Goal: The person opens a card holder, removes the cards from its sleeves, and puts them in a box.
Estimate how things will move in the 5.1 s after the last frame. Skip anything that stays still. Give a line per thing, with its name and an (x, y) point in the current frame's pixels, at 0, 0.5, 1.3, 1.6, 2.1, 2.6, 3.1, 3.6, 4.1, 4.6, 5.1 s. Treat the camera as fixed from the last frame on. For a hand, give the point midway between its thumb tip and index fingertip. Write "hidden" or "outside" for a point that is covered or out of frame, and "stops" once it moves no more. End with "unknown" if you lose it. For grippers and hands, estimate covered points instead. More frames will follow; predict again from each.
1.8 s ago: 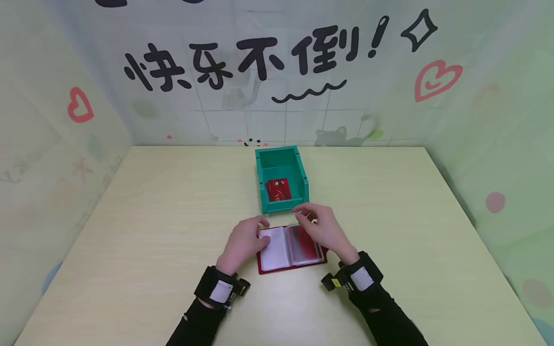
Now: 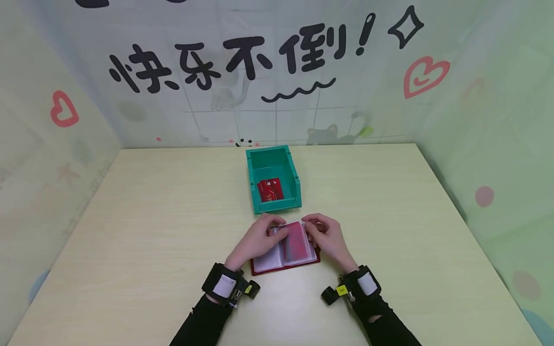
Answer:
red VIP card: (295, 241) (284, 244) (265, 248) (265, 248) (265, 248) (266, 248) (267, 247) (271, 247) (277, 248) (288, 248) (288, 225)
left hand: (282, 226) (278, 219) (254, 235) (253, 237) (252, 237) (251, 235) (251, 234) (253, 233) (254, 236) stops
right hand: (299, 221) (285, 233) (270, 236) (268, 238) (269, 242) (270, 238) (272, 235) (278, 233) (280, 240) (289, 237) (289, 218)

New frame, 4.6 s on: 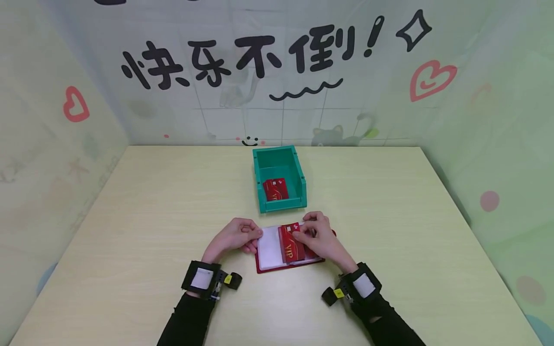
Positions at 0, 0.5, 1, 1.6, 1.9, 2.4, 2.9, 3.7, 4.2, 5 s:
red VIP card: (291, 243) (292, 221) (285, 192) (276, 185) stops
left hand: (259, 232) (259, 233) (258, 233) (258, 233) (258, 233) (258, 232) (258, 231) (290, 226) (289, 226) (284, 220)
right hand: (293, 233) (293, 214) (283, 181) (275, 174) (272, 182) (270, 186) (277, 190) (302, 219) (301, 219) (297, 221)

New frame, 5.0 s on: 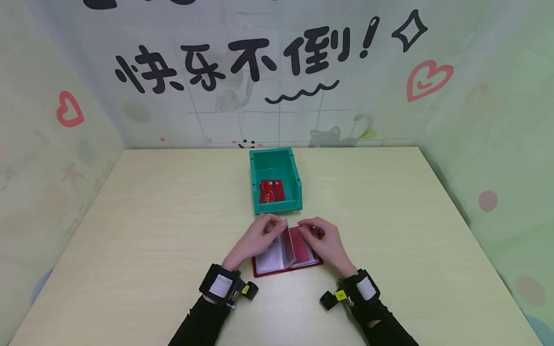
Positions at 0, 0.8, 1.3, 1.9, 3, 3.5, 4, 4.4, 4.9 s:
red VIP card: (288, 245) (269, 250) (270, 252) (272, 252) (274, 250) (276, 250) (285, 246) (295, 238) (288, 208)
left hand: (281, 224) (262, 234) (259, 240) stops
right hand: (295, 225) (292, 231) (275, 236) (276, 239) (276, 237) (278, 238) (286, 234) (289, 221) (285, 198)

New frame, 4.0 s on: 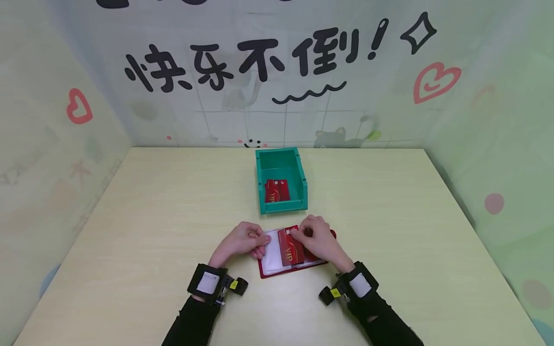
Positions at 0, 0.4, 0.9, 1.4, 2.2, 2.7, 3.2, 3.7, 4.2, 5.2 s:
red VIP card: (291, 246) (301, 238) (294, 208) (283, 182) (277, 190) stops
left hand: (265, 238) (265, 239) (265, 239) (265, 239) (265, 239) (265, 240) (266, 235) (275, 231) (284, 231) (282, 233)
right hand: (292, 233) (294, 220) (292, 197) (281, 169) (275, 186) (272, 186) (277, 203) (297, 223) stops

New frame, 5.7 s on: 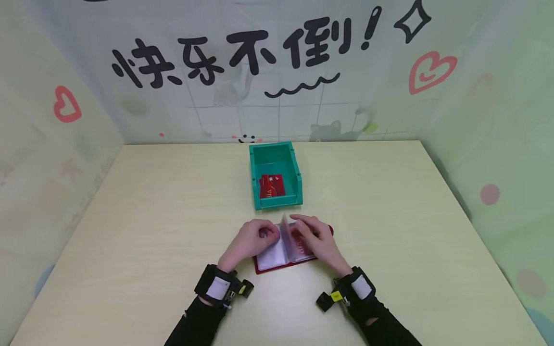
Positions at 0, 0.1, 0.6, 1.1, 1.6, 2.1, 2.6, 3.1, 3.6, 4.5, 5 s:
red VIP card: (287, 239) (281, 242) (272, 246) (273, 247) (275, 246) (285, 244) (291, 231) (282, 188) (273, 183) stops
left hand: (274, 232) (273, 229) (258, 235) (259, 237) (257, 237) (259, 237) (259, 237) (259, 238) (260, 238) (257, 238) (251, 232)
right hand: (288, 221) (281, 228) (273, 235) (274, 233) (277, 235) (285, 232) (289, 219) (278, 175) (271, 172) (265, 179) (280, 223)

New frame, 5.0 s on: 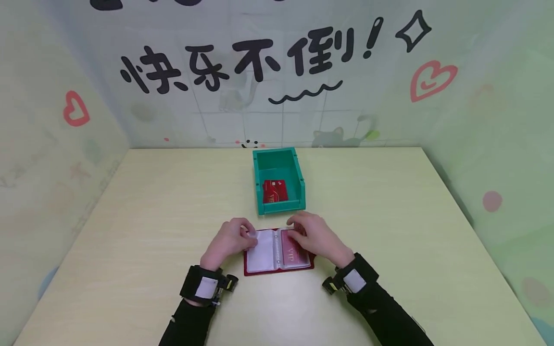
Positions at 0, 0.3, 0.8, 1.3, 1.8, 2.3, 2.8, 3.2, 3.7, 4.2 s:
red VIP card: (293, 248) (293, 248) (293, 249) (293, 250) (293, 250) (291, 250) (288, 249) (286, 250) (270, 247) (262, 234)
left hand: (254, 235) (257, 232) (275, 238) (277, 243) (276, 243) (274, 242) (270, 243) (276, 243) (263, 235) (257, 218)
right hand: (282, 227) (286, 234) stops

